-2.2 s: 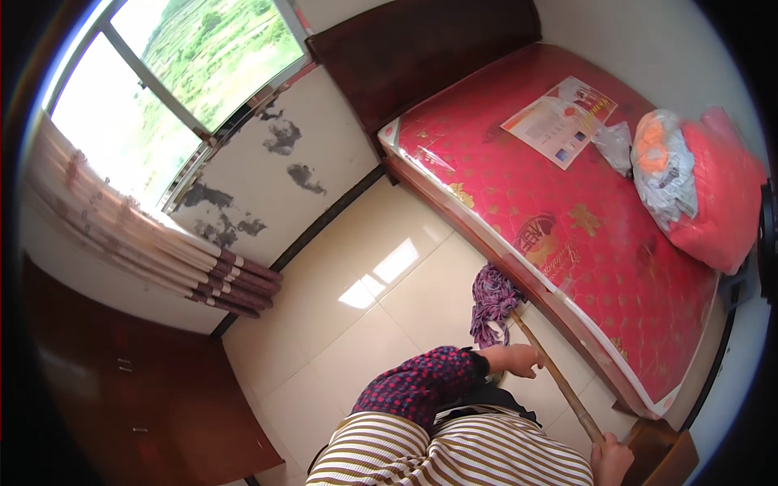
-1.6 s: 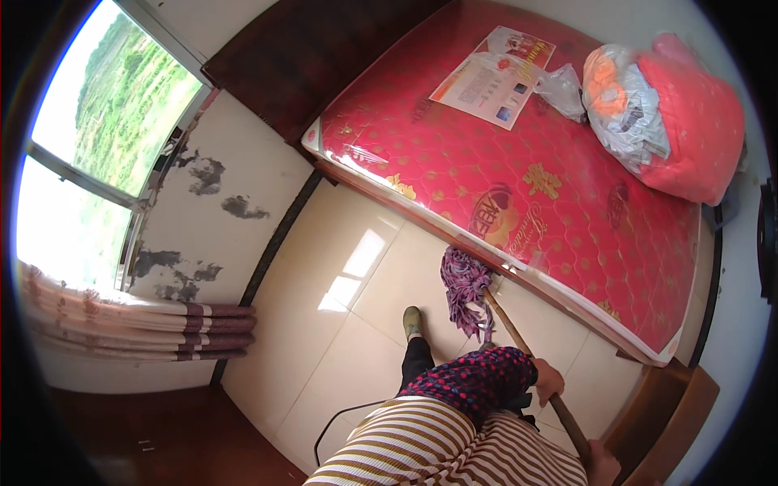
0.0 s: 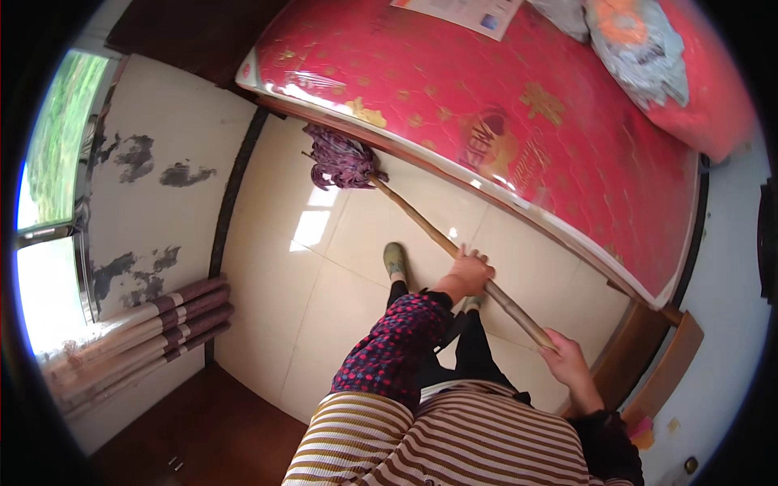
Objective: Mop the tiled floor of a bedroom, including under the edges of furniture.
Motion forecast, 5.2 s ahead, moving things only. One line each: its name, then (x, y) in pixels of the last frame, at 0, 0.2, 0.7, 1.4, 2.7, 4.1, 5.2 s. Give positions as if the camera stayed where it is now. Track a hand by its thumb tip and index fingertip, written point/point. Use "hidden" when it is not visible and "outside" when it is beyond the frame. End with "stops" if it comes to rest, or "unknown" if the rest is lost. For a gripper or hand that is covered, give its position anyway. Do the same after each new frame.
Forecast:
purple rag mop with wooden handle: (419, 221) (486, 266) (486, 266) (289, 156) (218, 103) (161, 210) (181, 217)
left hand: (479, 286)/(484, 272) (540, 367)/(543, 353) (547, 365)/(550, 355) (293, 260)/(289, 254) (272, 112)/(270, 90) (198, 191)/(196, 184) (224, 200)/(225, 189)
right hand: (535, 343)/(537, 326) (595, 425)/(599, 410) (603, 426)/(605, 415) (377, 215)/(383, 203) (216, 63)/(219, 57) (131, 143)/(134, 145) (167, 147)/(172, 144)

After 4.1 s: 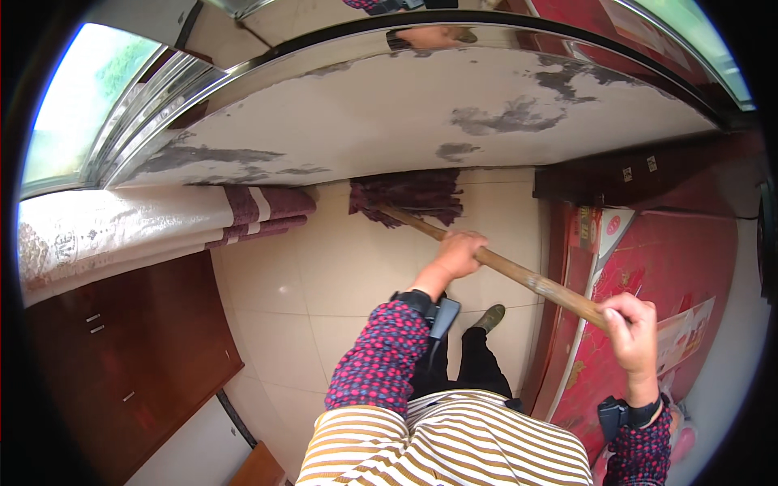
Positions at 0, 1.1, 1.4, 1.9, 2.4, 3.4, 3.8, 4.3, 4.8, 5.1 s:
purple rag mop with wooden handle: (438, 234) (449, 291) (539, 318) (577, 326) (509, 286) (261, 291) (293, 316) (422, 354) (384, 358) (315, 335)
left hand: (478, 259)/(484, 246) (479, 299)/(490, 292) (570, 345)/(575, 340) (593, 380)/(597, 369) (557, 325)/(565, 318) (301, 289)/(298, 284) (372, 324)/(365, 313) (522, 387)/(527, 375) (464, 416)/(471, 411) (382, 366)/(391, 359)
right hand: (609, 311)/(604, 311) (581, 371)/(580, 351) (639, 423)/(646, 408) (635, 458)/(642, 448) (628, 424)/(631, 410) (326, 322)/(316, 314) (412, 374)/(405, 364) (572, 450)/(569, 438) (494, 485)/(495, 472) (404, 450)/(401, 436)

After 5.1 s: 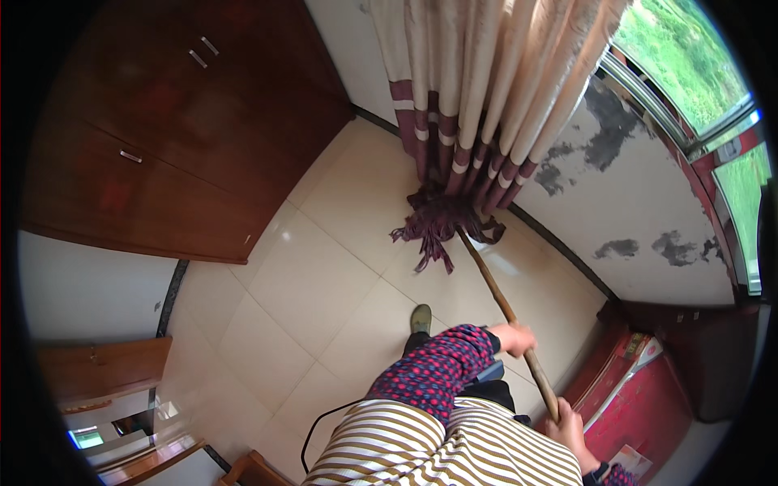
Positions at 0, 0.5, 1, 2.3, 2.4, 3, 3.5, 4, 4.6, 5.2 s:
purple rag mop with wooden handle: (494, 289) (485, 235) (489, 217) (374, 127) (379, 131) (340, 99) (273, 166) (288, 220) (315, 149) (431, 208)
left hand: (516, 352)/(524, 350) (473, 288)/(478, 268) (526, 277)/(533, 266) (404, 163)/(410, 160) (401, 147)/(404, 143) (383, 96)/(382, 95) (316, 175)/(313, 175) (332, 228)/(334, 226) (370, 171)/(371, 170) (482, 241)/(483, 237)
right hand: (549, 422)/(554, 406) (540, 330)/(542, 308) (566, 318)/(571, 290) (428, 167)/(431, 151) (425, 130)/(426, 117) outside (325, 78)/(323, 76) (410, 148)/(407, 145) (405, 86)/(415, 107) (608, 197)/(605, 226)

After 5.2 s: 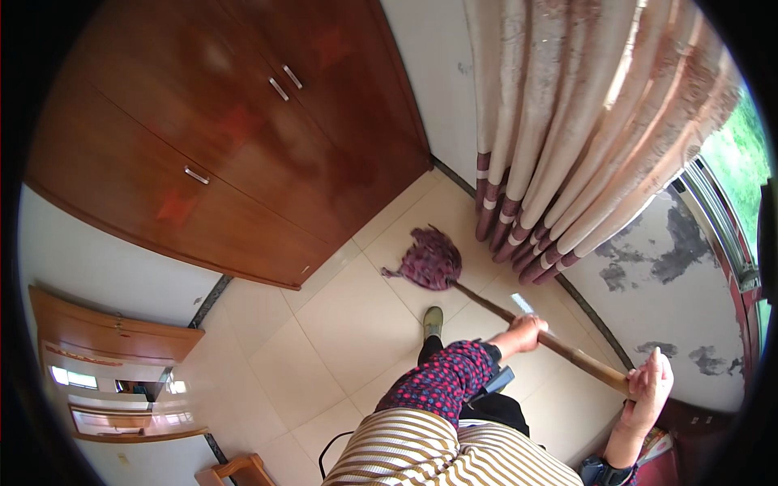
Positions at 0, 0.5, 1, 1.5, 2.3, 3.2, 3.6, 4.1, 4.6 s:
purple rag mop with wooden handle: (501, 312) (526, 382) (461, 395) (453, 470) outside outside outside outside (544, 470)
left hand: (537, 339)/(540, 336) (576, 411)/(579, 397) (464, 360)/(464, 350) (313, 385)/(312, 380) (401, 464)/(398, 458) (383, 445)/(380, 440) (396, 427)/(393, 419) (465, 437)/(466, 426) (480, 454)/(483, 444)
right hand: (660, 350)/(649, 375) (665, 408)/(652, 419) (485, 419)/(496, 428) (514, 441)/(526, 449) outside outside outside outside outside

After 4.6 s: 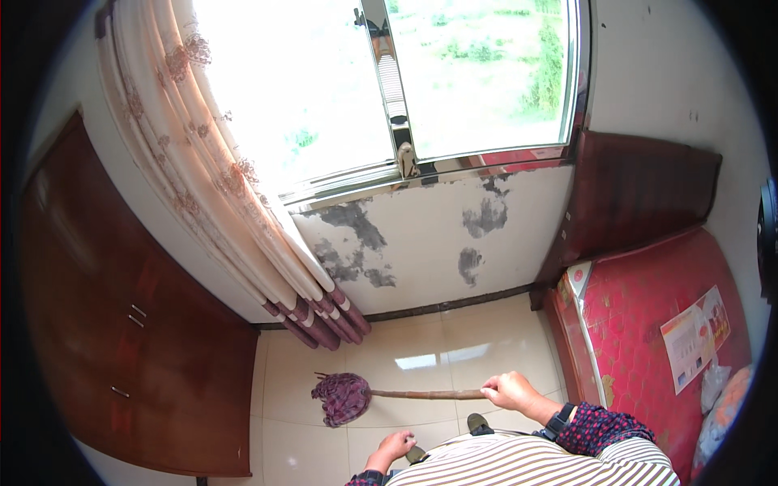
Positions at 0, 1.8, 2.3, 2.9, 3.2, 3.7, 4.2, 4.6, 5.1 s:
purple rag mop with wooden handle: (413, 395) (460, 400) (361, 405) (311, 455) (350, 443) (434, 419) (353, 436) (293, 463) (290, 461)
left hand: (415, 443)/(412, 437) (552, 402)/(551, 393) (425, 391)/(427, 386) (353, 451)/(348, 445) (409, 422)/(408, 418) (524, 397)/(519, 388) (417, 418)/(416, 409) (335, 443)/(333, 442) (326, 438)/(324, 436)
right hand: (483, 392)/(484, 389) (601, 374)/(600, 369) (465, 361)/(445, 358) (385, 432)/(374, 430) (458, 405)/(440, 399) (568, 364)/(555, 359) (446, 405)/(429, 398) (347, 432)/(332, 430) (345, 416)/(337, 409)

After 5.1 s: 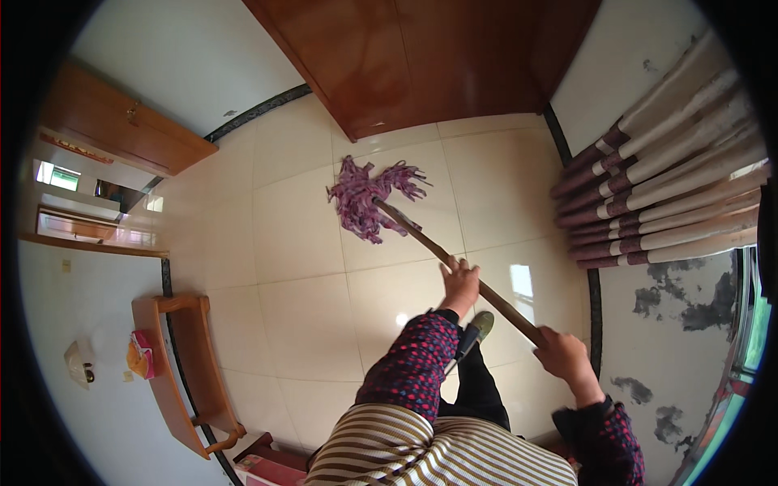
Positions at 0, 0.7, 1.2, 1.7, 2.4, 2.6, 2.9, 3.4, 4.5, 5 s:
purple rag mop with wooden handle: (428, 243) (515, 291) (476, 180) (369, 132) (335, 174) (359, 191) (442, 266) (530, 366) (299, 293) (365, 360)
left hand: (473, 279)/(475, 273) (535, 364)/(540, 365) (518, 230)/(525, 230) (412, 157)/(417, 155) (374, 208)/(379, 204) (402, 235)/(408, 233) (478, 322)/(483, 317) (553, 432)/(559, 422) (331, 317)/(332, 308) (388, 382)/(396, 379)
right hand: (536, 353)/(541, 334) (576, 460)/(585, 443) (592, 289)/(597, 261) (467, 131)/(459, 115) (426, 224)/(431, 209) (463, 274)/(469, 258) (547, 405)/(557, 383) outside (354, 379)/(357, 367) outside/(416, 482)

